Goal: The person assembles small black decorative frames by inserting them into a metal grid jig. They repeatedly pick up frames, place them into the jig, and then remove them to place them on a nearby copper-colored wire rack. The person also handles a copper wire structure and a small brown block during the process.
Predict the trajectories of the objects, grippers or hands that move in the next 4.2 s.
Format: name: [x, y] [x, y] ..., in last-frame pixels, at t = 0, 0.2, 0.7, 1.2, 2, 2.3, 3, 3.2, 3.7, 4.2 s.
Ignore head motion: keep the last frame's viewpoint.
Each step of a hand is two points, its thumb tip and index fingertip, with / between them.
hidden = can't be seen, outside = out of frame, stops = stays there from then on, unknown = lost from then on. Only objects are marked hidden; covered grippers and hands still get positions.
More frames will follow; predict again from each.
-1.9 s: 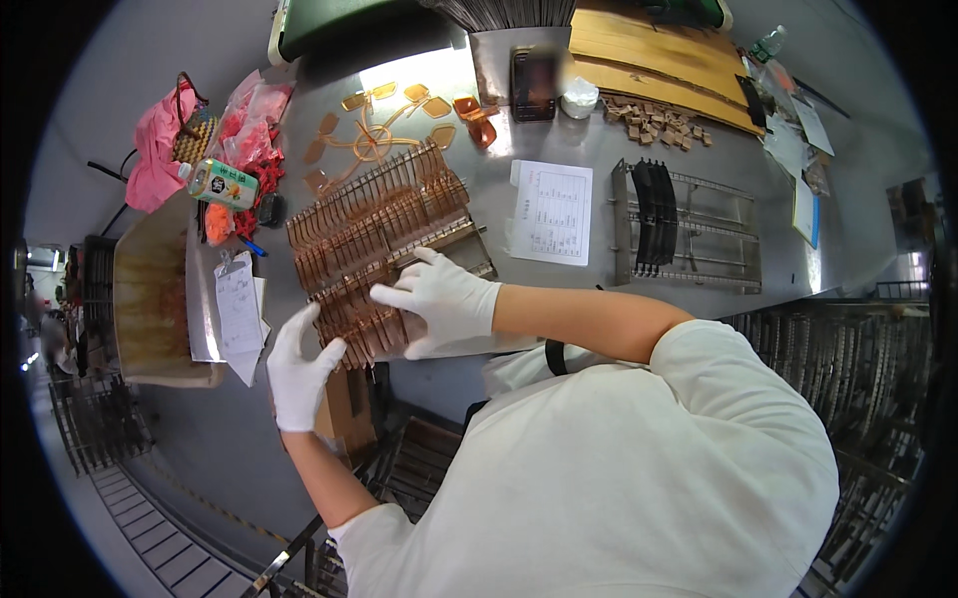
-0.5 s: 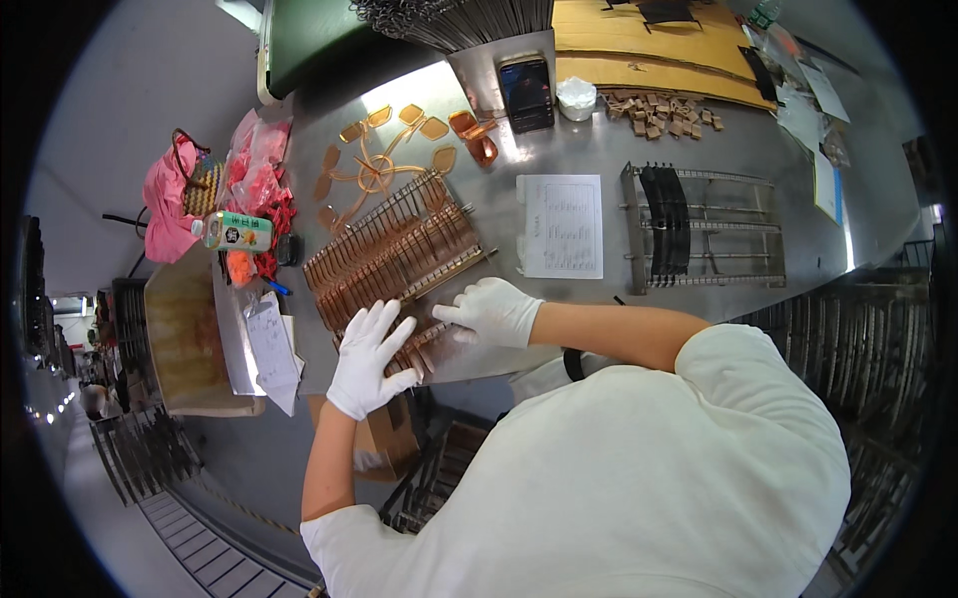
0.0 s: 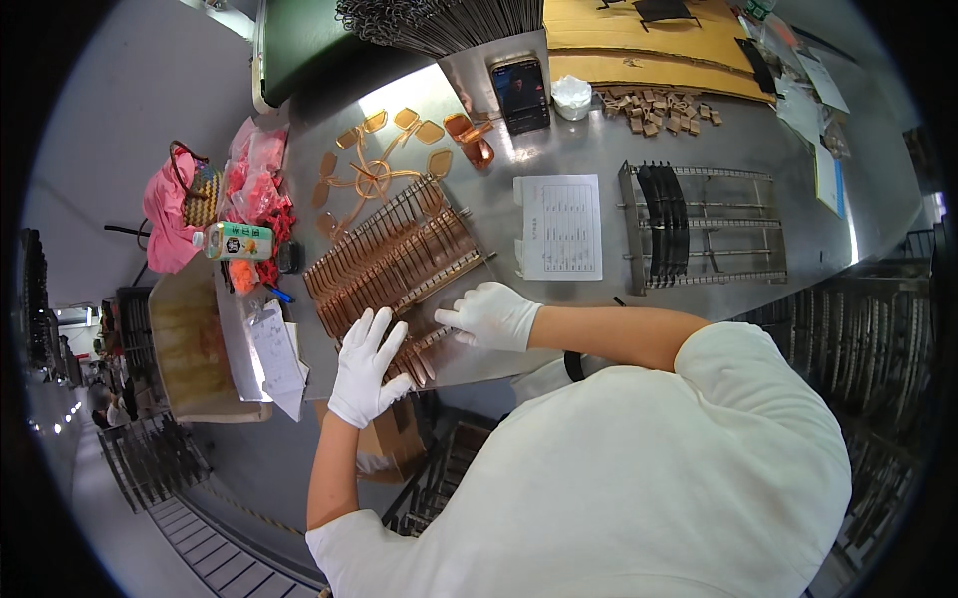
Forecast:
amber lens sprue with ring hub: [373, 178] [373, 178] [373, 178] [312, 147] [380, 276] [379, 285] stops
black ring-and-cross sprue: hidden hidden hidden outside outside outside [663, 8] [689, 23] [730, 198] [728, 176]
black visor lens: hidden hidden [671, 20] [671, 20] [671, 20] [671, 20] [671, 52] [686, 59] [772, 303] [707, 283]
left hand: [417, 379]/[403, 324] [420, 381]/[405, 327] [346, 189]/[322, 167] [302, 147]/[305, 145] [354, 266]/[360, 271] [339, 262]/[323, 254] [629, 253]/[614, 214] [628, 250]/[613, 211] [701, 168]/[685, 113] [759, 202]/[752, 106]
right hand: [462, 337]/[447, 317] [463, 336]/[452, 318] [463, 336]/[456, 319] [454, 348]/[452, 329] [565, 345]/[555, 337] [688, 133]/[679, 115] [690, 58]/[671, 33] [704, 79]/[692, 51] [778, 274]/[764, 250] [686, 231]/[684, 177]

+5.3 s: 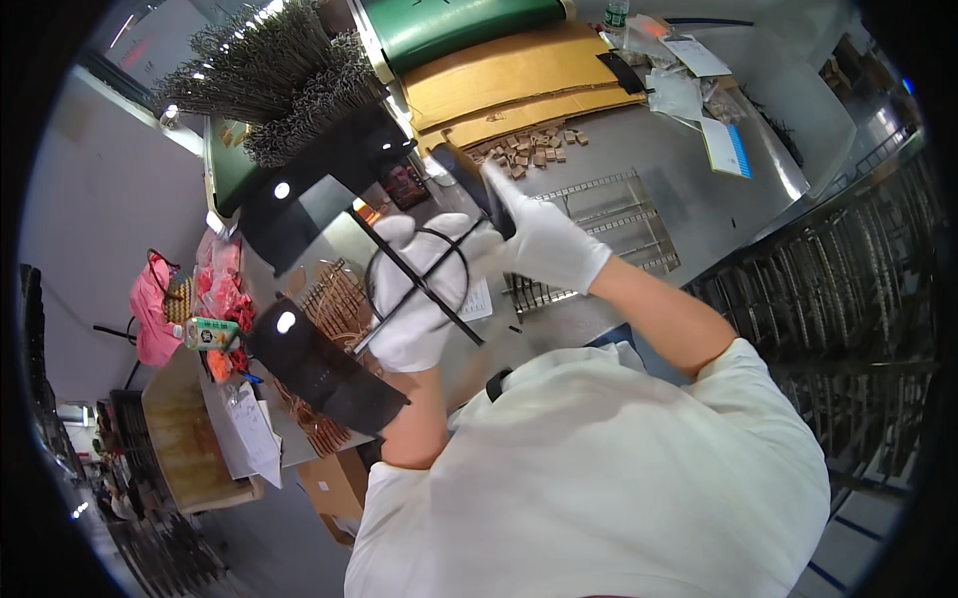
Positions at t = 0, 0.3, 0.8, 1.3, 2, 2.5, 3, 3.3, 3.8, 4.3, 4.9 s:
black ring-and-cross sprue: [419, 281] [305, 327] [307, 326] [410, 307] [375, 334] [441, 324] hidden hidden hidden hidden hidden
black visor lens: [476, 187] [558, 197] [541, 229] [543, 236] [545, 247] [545, 247] [545, 247] [545, 247] [545, 247] hidden hidden
black visor lens: [307, 194] [232, 238] [237, 247] [425, 193] [552, 223] [553, 234] [554, 246] [554, 246] [554, 246] hidden hidden
black visor lens: [322, 369] [235, 401] [241, 407] [294, 292] [277, 278] [385, 229] [584, 198] [563, 228] [563, 242] hidden hidden
left hand: [405, 288]/[370, 212] [278, 354]/[282, 262] [280, 350]/[288, 267] [326, 298]/[424, 269] [291, 307]/[405, 306] [410, 279]/[474, 287] [274, 383]/[264, 386] [172, 399]/[172, 371] [192, 367]/[207, 330] [234, 435]/[240, 428] [305, 421]/[307, 420]
right hand: [476, 239]/[481, 176] [555, 200]/[552, 242] [534, 231]/[537, 251] [483, 245]/[477, 152] [549, 231]/[551, 262] [508, 232]/[482, 160] [585, 200]/[576, 217] [557, 218]/[556, 252] [543, 212]/[561, 164] [358, 343]/[358, 338] [301, 349]/[294, 332]

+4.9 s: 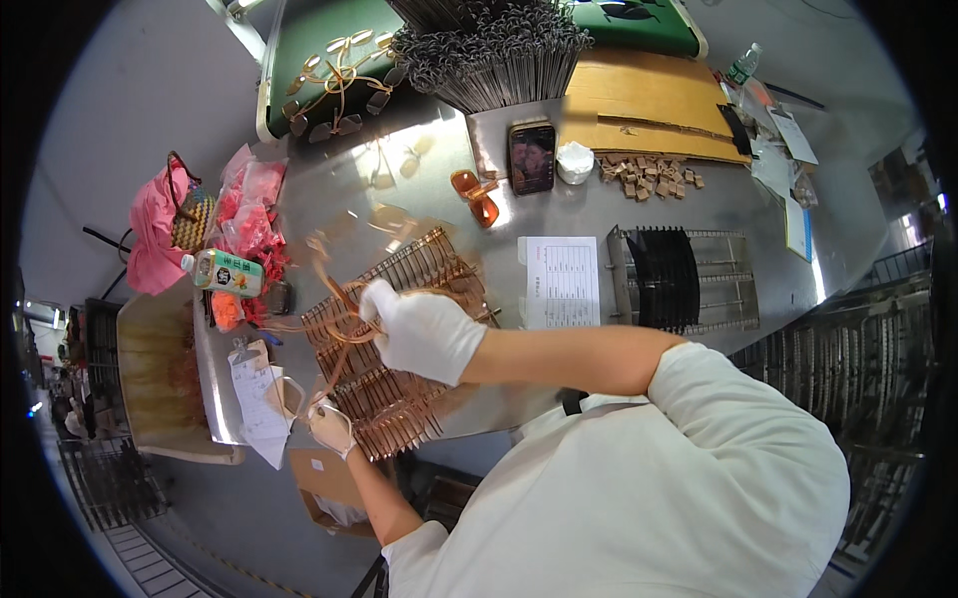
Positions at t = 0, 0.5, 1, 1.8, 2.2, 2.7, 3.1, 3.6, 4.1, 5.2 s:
amber lens sprue with ring hub: [353, 314] [310, 143] [344, 109] [342, 128] [289, 214] [369, 339] [355, 358] [340, 295] [362, 281] [461, 384]
amber lens sprue with ring hub: [340, 79] [340, 79] [340, 79] [318, 123] [220, 210] outside [463, 537] [520, 523] [674, 534] [662, 547]
stack of amber lenses: hidden hidden hidden hidden hidden hidden hidden hidden [559, 305] [580, 310]
left hand: [320, 396]/[321, 395] [324, 398]/[324, 396] [330, 409]/[330, 406] [330, 404]/[332, 402] [309, 394]/[309, 387] [391, 385]/[312, 249] [330, 392]/[288, 264] [309, 259]/[304, 239] [392, 298]/[354, 209] [456, 389]/[492, 386]
right hand: [381, 331]/[376, 307] [323, 154]/[328, 150] [358, 121]/[362, 118] [354, 146]/[357, 135] [324, 231]/[325, 211] [427, 351]/[409, 313] [476, 406]/[430, 340] [487, 343]/[469, 339] [626, 266]/[463, 244] [598, 354]/[573, 360]

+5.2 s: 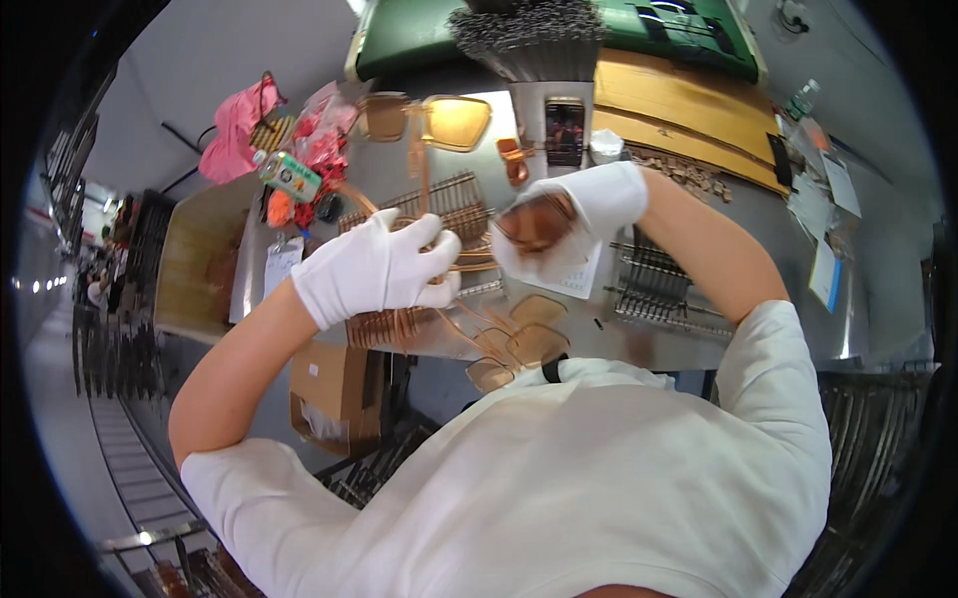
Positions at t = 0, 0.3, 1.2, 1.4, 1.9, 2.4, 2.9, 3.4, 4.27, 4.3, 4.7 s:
amber lens sprue with ring hub: [419, 247] [310, 266] hidden hidden hidden hidden hidden hidden hidden hidden hidden
amber lens sprue with ring hub: [416, 244] [306, 266] hidden hidden hidden hidden hidden hidden hidden hidden hidden
stack of amber lenses: [534, 224] [619, 111] [476, 275] [474, 300] [439, 291] [413, 301] [429, 299] [446, 302] stops
left hand: [425, 270]/[450, 270] [287, 252]/[289, 229] [495, 275]/[507, 260] [498, 315]/[505, 298] [433, 330]/[436, 288] [348, 301]/[342, 278] [369, 266]/[361, 225] [373, 268]/[358, 219] [448, 328]/[454, 273] [449, 327]/[455, 272] [564, 296]/[573, 265]
right hand: [545, 270]/[520, 266] [583, 150]/[565, 121] [526, 328]/[500, 238] [523, 347]/[470, 286] [456, 351]/[428, 306] [420, 342]/[410, 311] [445, 346]/[422, 307] [461, 342]/[436, 300] [503, 312]/[500, 284] [508, 311]/[506, 284] [634, 234]/[630, 211]

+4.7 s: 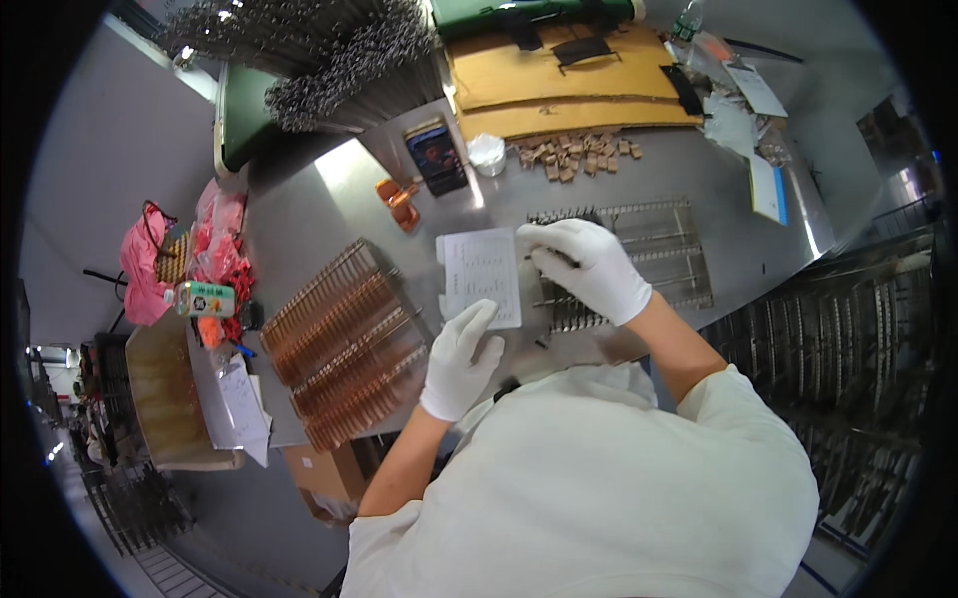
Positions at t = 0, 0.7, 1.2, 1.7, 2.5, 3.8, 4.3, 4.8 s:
black ring-and-cross sprue: [566, 27] [566, 27] [599, 42] [595, 184] [334, 248] [396, 325] [505, 315] [445, 335]
black visor lens: [582, 51] [581, 61] [616, 93] [674, 274] [625, 231] [612, 265] stops
black visor lens: hidden hidden hidden [605, 102] [405, 151] [624, 238] [620, 263] [620, 263]
black visor lens: hidden hidden hidden [453, 130] [196, 223] [344, 197] [519, 190] [648, 227]
black visor lens: hidden hidden hidden [526, 286] [295, 408] [280, 400] [353, 318] [331, 251]
left hand: [492, 338]/[488, 307] [513, 307]/[511, 309] [512, 303]/[508, 303] [632, 208]/[581, 116] [367, 278]/[290, 181] [376, 372]/[400, 237] [461, 304]/[539, 256] [357, 291]/[488, 291]
right hand: [538, 257]/[526, 234] [591, 66]/[573, 45] [629, 115]/[616, 83] [699, 276]/[692, 243] [630, 229]/[610, 243] [620, 231]/[611, 264] [605, 249]/[636, 173] [654, 229]/[637, 267]

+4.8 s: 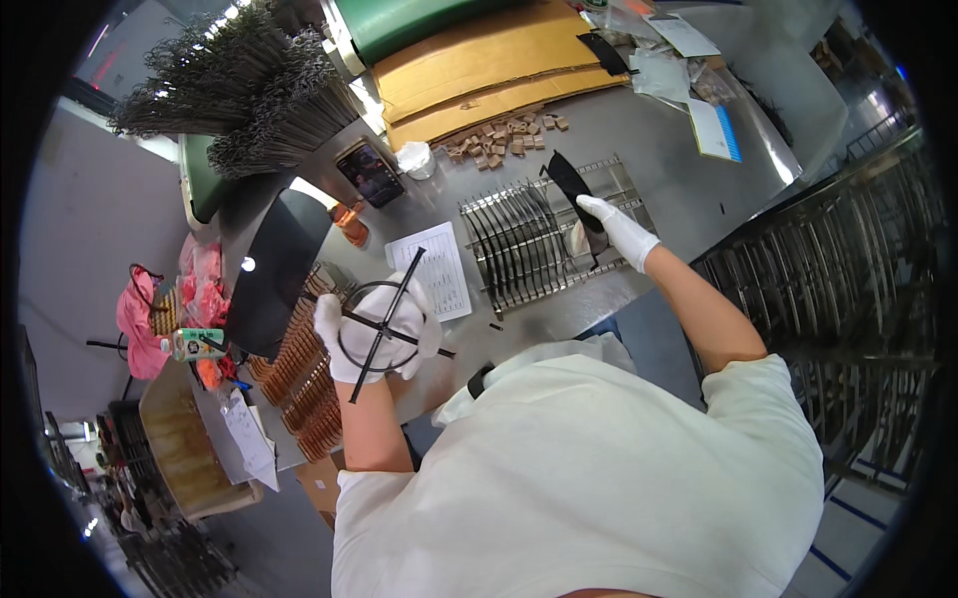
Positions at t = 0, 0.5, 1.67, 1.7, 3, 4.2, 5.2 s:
black ring-and-cross sprue: [383, 329] [431, 297] hidden hidden hidden hidden hidden
black visor lens: [575, 191] hidden [567, 228] stops
black visor lens: [275, 272] [342, 234] [580, 200] [579, 203] [580, 224] stops
left hand: [299, 302]/[410, 281] [392, 251]/[473, 285] [263, 296]/[279, 277] [292, 276]/[311, 261] [466, 268]/[461, 272] [465, 267]/[461, 272] unknown
right hand: [581, 192]/[574, 233] [580, 215]/[563, 179] [579, 189]/[581, 234] [577, 191]/[576, 234] [583, 165]/[596, 141] [591, 168]/[595, 154] unknown

